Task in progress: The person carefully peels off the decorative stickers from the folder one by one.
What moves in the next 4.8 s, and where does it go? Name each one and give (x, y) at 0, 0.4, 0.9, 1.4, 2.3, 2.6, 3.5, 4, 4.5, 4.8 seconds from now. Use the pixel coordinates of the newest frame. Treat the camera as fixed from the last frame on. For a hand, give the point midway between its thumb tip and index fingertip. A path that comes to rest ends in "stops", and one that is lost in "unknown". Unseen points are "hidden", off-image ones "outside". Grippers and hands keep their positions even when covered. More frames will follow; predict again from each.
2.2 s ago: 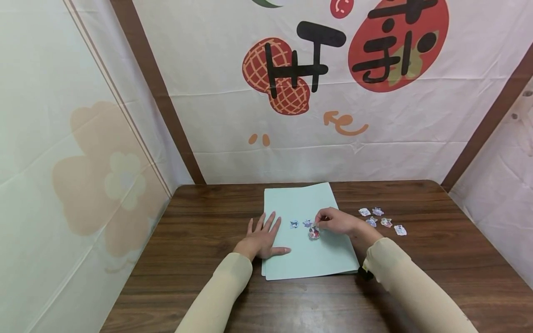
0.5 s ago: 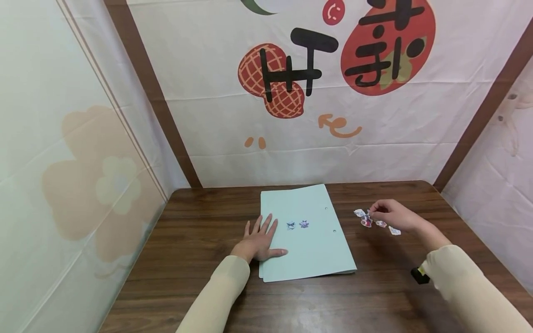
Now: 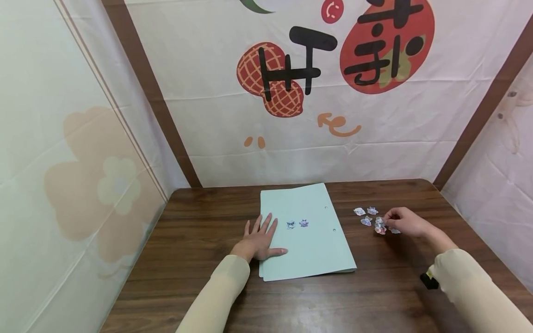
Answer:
right hand: (373, 222) (376, 227) (375, 229) (374, 229) (374, 230) (372, 230) (369, 235) (373, 236) stops

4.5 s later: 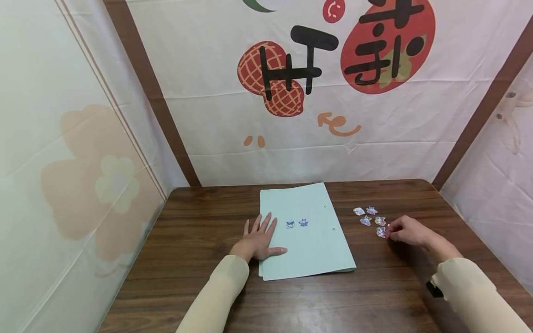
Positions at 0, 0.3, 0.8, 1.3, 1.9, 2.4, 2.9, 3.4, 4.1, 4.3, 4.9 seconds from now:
right hand: (377, 236) (376, 235) (346, 217) (312, 218) (298, 221) (293, 222) stops

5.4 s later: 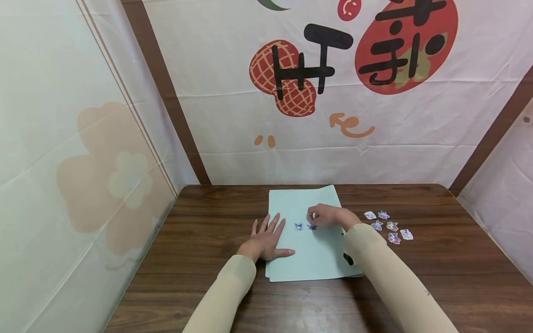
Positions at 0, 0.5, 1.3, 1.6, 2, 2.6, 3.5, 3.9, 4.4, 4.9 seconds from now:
purple cartoon sticker: (312, 226) (312, 226) (312, 226) (312, 226) (312, 225) (311, 223) (349, 222) (363, 223) stops
right hand: (300, 222) (299, 221) (300, 221) (300, 221) (300, 220) (300, 218) (338, 215) (352, 217) (354, 221) (351, 222)

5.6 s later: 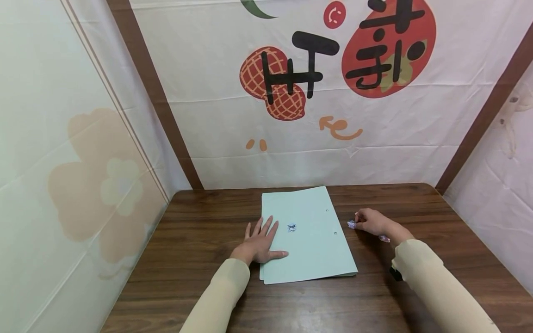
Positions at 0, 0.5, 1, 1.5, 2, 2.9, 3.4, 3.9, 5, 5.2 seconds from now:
right hand: (344, 224) (340, 224) (341, 224) (343, 223) (343, 224) (342, 224) (338, 217) (308, 213) (283, 225) (283, 225)

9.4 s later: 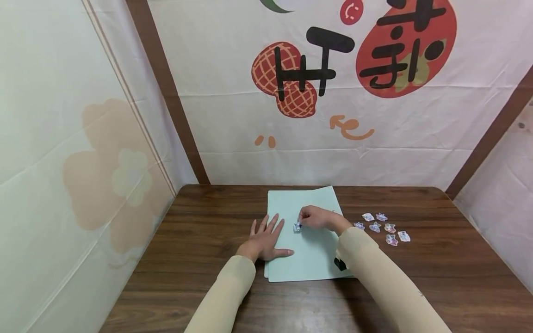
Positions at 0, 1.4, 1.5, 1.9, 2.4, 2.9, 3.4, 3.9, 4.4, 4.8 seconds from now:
blue and white cartoon sticker: (297, 227) (364, 227) (366, 229) (373, 236) stops
right hand: (290, 222) (356, 222) (358, 223) (365, 232) (367, 235) (366, 233) (366, 235) stops

